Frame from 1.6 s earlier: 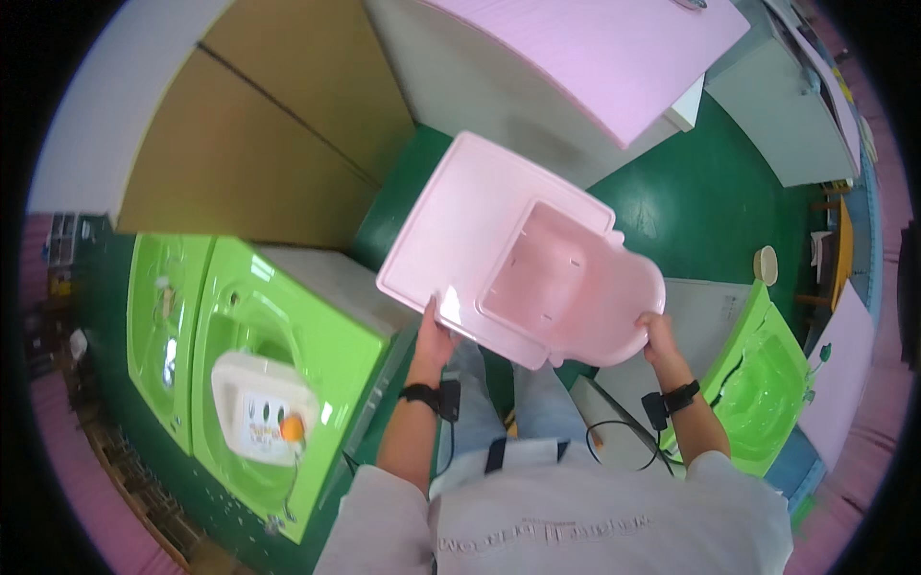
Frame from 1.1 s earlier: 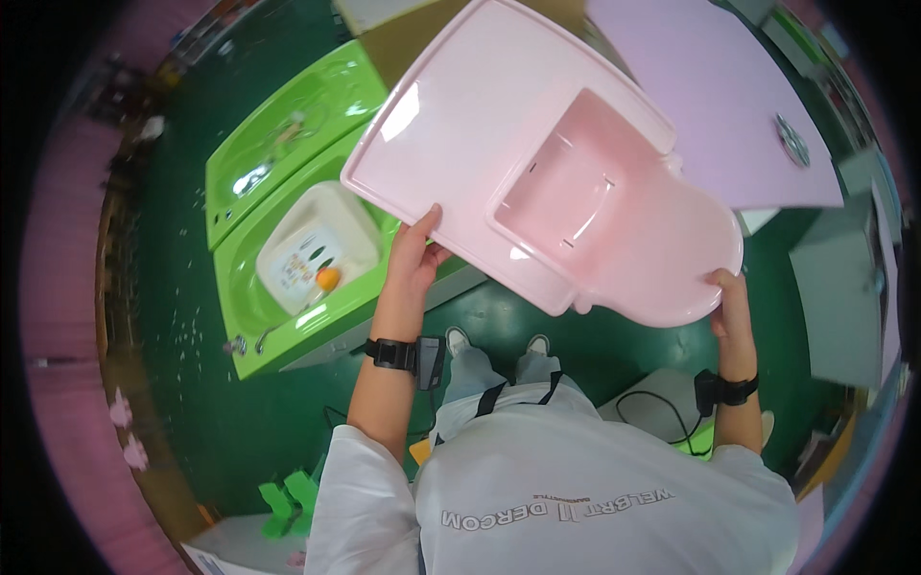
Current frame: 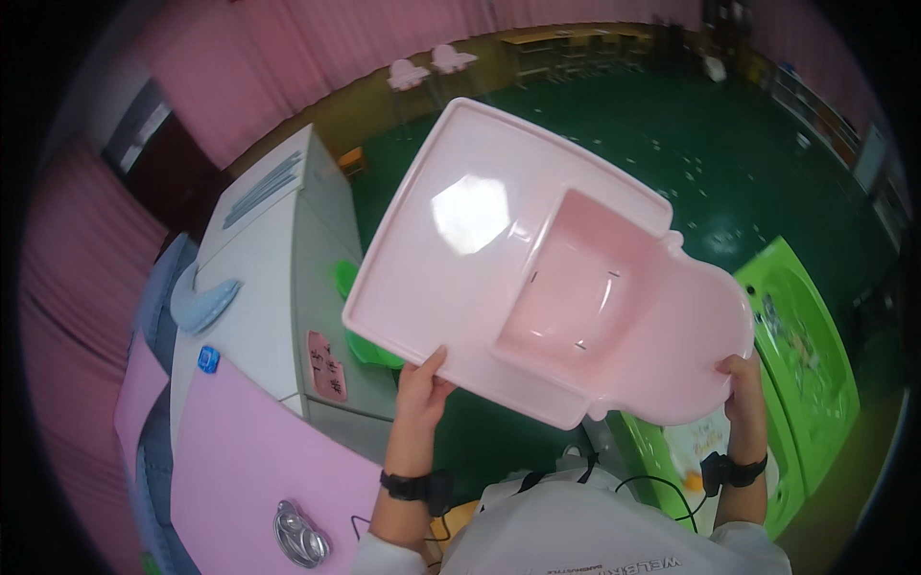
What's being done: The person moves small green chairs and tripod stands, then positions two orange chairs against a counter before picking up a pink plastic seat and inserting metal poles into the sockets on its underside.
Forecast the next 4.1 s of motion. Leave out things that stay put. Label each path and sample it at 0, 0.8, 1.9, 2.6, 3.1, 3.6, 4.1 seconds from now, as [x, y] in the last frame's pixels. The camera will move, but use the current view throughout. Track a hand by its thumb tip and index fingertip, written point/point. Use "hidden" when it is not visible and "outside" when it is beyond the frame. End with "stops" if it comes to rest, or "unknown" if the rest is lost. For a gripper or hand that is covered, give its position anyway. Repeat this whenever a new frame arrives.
pink high chair seat with tray: [544, 273] [392, 167] [338, 100] [303, 100] [279, 110] [286, 102] [304, 109]
left hand: [442, 349]/[439, 337] [351, 224]/[351, 226] [324, 140]/[323, 144] [302, 137]/[306, 141] [294, 138]/[297, 142] [280, 103]/[271, 113] [324, 86]/[316, 94]
right hand: [724, 362]/[715, 332] [479, 150]/[479, 153] [380, 76]/[380, 78] [337, 72]/[333, 74] [313, 80]/[302, 78] [306, 90]/[299, 86] [309, 100]/[299, 100]

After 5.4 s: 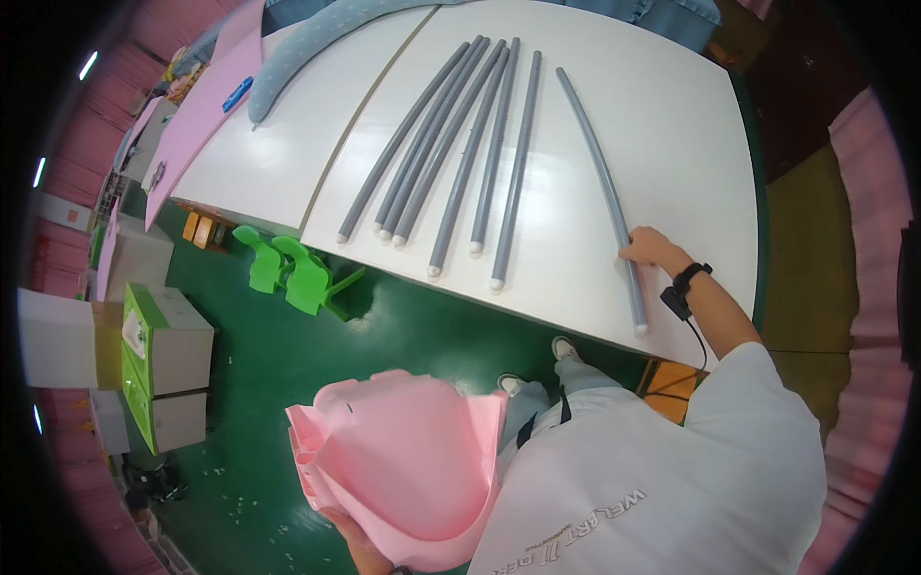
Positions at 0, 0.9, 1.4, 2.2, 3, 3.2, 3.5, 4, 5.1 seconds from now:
pink high chair seat with tray: [396, 460] [464, 485] [453, 523] [451, 534] [436, 533] [437, 534] [439, 537] [443, 546] [431, 537]
gray metal leg pole: [609, 194] [632, 207] [602, 232] [483, 316] [466, 455] [463, 443] [447, 438] [431, 471] [438, 489]
left hand: [368, 506]/[364, 483] [454, 534]/[453, 523] [418, 546]/[423, 526] [409, 559]/[417, 537] [418, 557]/[425, 536] [419, 557]/[425, 535] [417, 555]/[426, 534] [417, 556]/[427, 536] [426, 543]/[438, 536]
right hand: [624, 255]/[638, 255] [592, 143]/[593, 145] [542, 155]/[520, 173] [376, 374]/[371, 332] [468, 472]/[460, 454] [468, 463]/[452, 452] [456, 461]/[433, 459] [445, 500]/[425, 495] [448, 516]/[448, 491]

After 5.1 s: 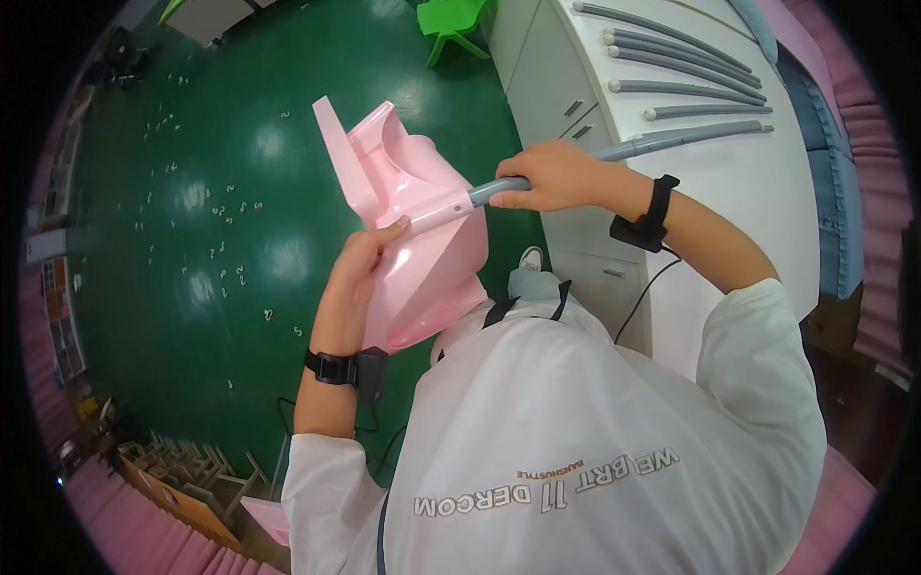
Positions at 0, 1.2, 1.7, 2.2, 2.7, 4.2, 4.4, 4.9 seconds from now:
pink high chair seat with tray: [410, 223] [405, 225] [409, 231] [406, 226] [391, 176] [320, 218] [299, 221] [228, 161]
gray metal leg pole: [612, 152] [602, 155] [597, 156] [621, 172] [643, 183] [606, 216] [602, 214] [539, 215]
gray metal leg pole: [708, 109] [708, 109] [708, 109] [708, 109] [708, 109] [708, 109] [708, 109] [692, 135]
left hand: [404, 220]/[409, 233] [410, 221]/[414, 235] [411, 222]/[413, 234] [413, 229]/[410, 243] [423, 249]/[409, 235] [280, 232]/[289, 213] [270, 251]/[265, 236] [312, 150]/[280, 151]
right hand: [503, 205]/[518, 191] [476, 205]/[515, 201] [476, 203]/[505, 195] [511, 223]/[511, 207] [440, 141]/[449, 145] [328, 265]/[329, 253] [441, 204]/[421, 193] [732, 121]/[732, 133]

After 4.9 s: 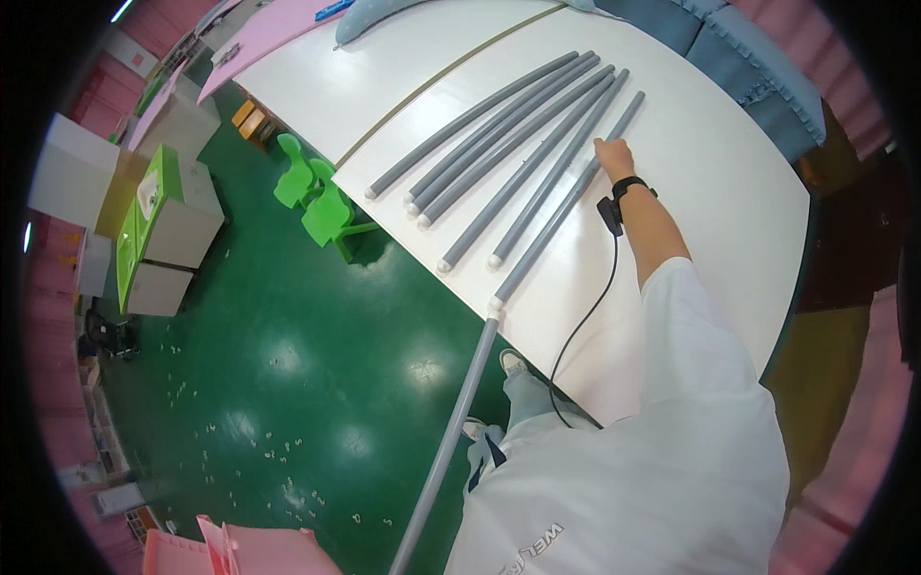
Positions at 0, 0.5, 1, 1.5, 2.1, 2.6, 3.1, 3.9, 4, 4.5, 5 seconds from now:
pink high chair seat with tray: [237, 555] [237, 572] outside outside outside outside outside [320, 573] [320, 573] stops
gray metal leg pole: [448, 446] [451, 459] [427, 517] [440, 551] [424, 558] [410, 572] outside [421, 569] stops
gray metal leg pole: [570, 200] [607, 187] [636, 132] [332, 533] [352, 512] [353, 516] [354, 527] [363, 545] [361, 542] [370, 549] [361, 546]
left hand: [266, 531]/[255, 525] [266, 548]/[250, 546] outside outside outside outside outside outside/[324, 571] outside/[325, 571] outside/[326, 566] outside/[327, 563]
right hand: [597, 144]/[608, 151] [643, 114]/[639, 119] outside [342, 509]/[352, 482] [364, 506]/[367, 479] [370, 511]/[365, 487] [372, 532]/[361, 511] [357, 571]/[378, 557] [357, 569]/[378, 554] [353, 573]/[375, 556] [359, 572]/[365, 554]

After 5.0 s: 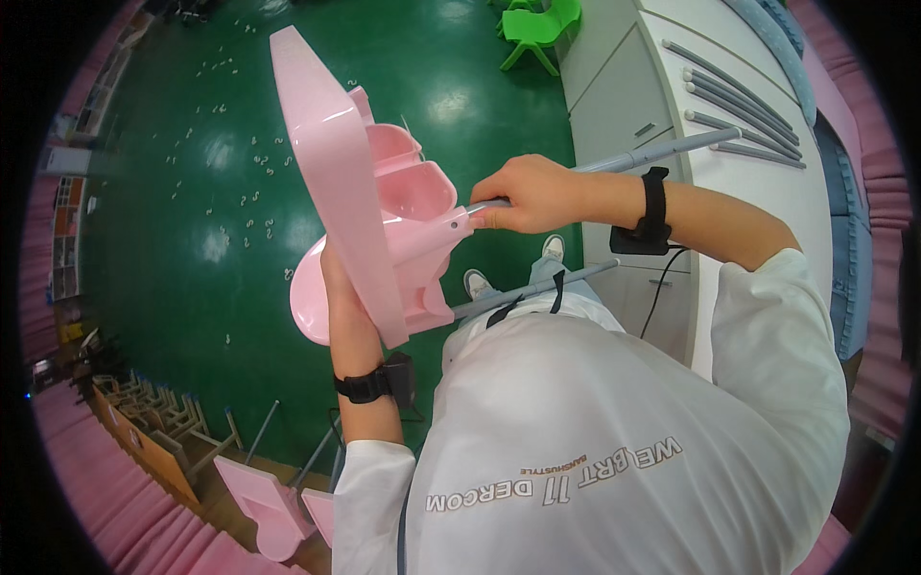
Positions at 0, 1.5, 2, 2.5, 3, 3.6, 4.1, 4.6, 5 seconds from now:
pink high chair seat with tray: [367, 216] [376, 215] [373, 212] [376, 209] [379, 170] [341, 229] [317, 229] hidden hidden
gray metal leg pole: [538, 287] [535, 288] [531, 291] [533, 288] [499, 221] [457, 144] [387, 168] hidden hidden
gray metal leg pole: [604, 167] [610, 179] [603, 191] [597, 178] [545, 234] [554, 151] [477, 219] hidden hidden
left hand: [349, 216]/[372, 211] [344, 215]/[380, 210] [344, 213]/[382, 209] [345, 217]/[381, 211] [361, 225]/[394, 217] [276, 219]/[304, 205] [275, 206]/[296, 191] unknown
right hand: [476, 226]/[488, 217] [483, 226]/[518, 234] [469, 237]/[500, 253] [472, 211]/[482, 219] [346, 107]/[336, 112] [389, 312]/[366, 283] [480, 277]/[466, 263] [760, 160]/[757, 167] [761, 159]/[762, 174]

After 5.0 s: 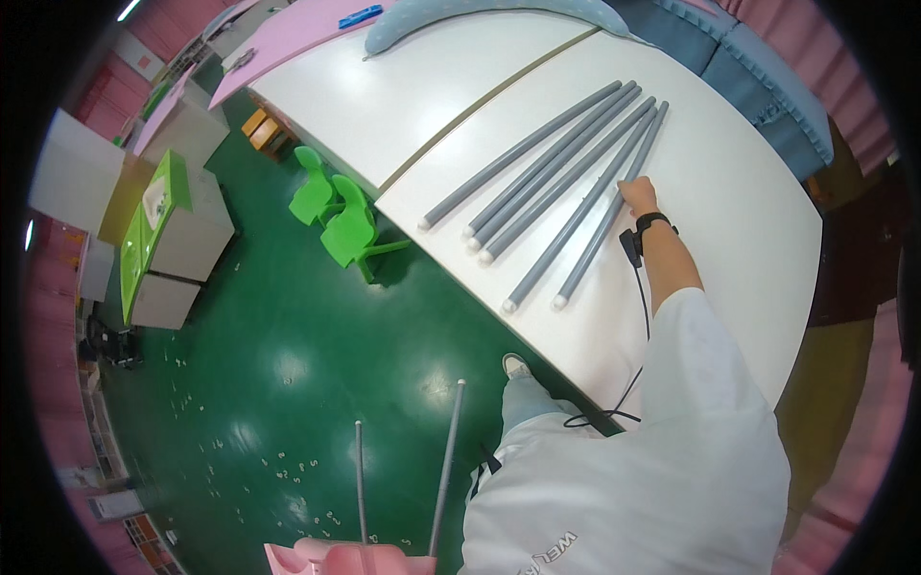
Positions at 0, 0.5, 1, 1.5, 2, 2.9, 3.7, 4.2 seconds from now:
pink high chair seat with tray: hidden hidden hidden [331, 544] outside hidden outside outside
gray metal leg pole: hidden hidden hidden [356, 474] [348, 531] hidden [353, 522] [354, 522]
gray metal leg pole: hidden hidden hidden [450, 497] [433, 547] hidden [443, 535] [445, 534]
gray metal leg pole: [617, 203] [664, 279] [674, 251] [532, 417] [293, 539] [357, 491] [362, 506] [365, 509]
right hand: [616, 181]/[631, 189] [672, 243]/[684, 248] [680, 170]/[679, 175] [685, 150]/[466, 249] [300, 542]/[330, 507] [368, 517]/[372, 480] [364, 555]/[370, 529] [364, 557]/[374, 529]

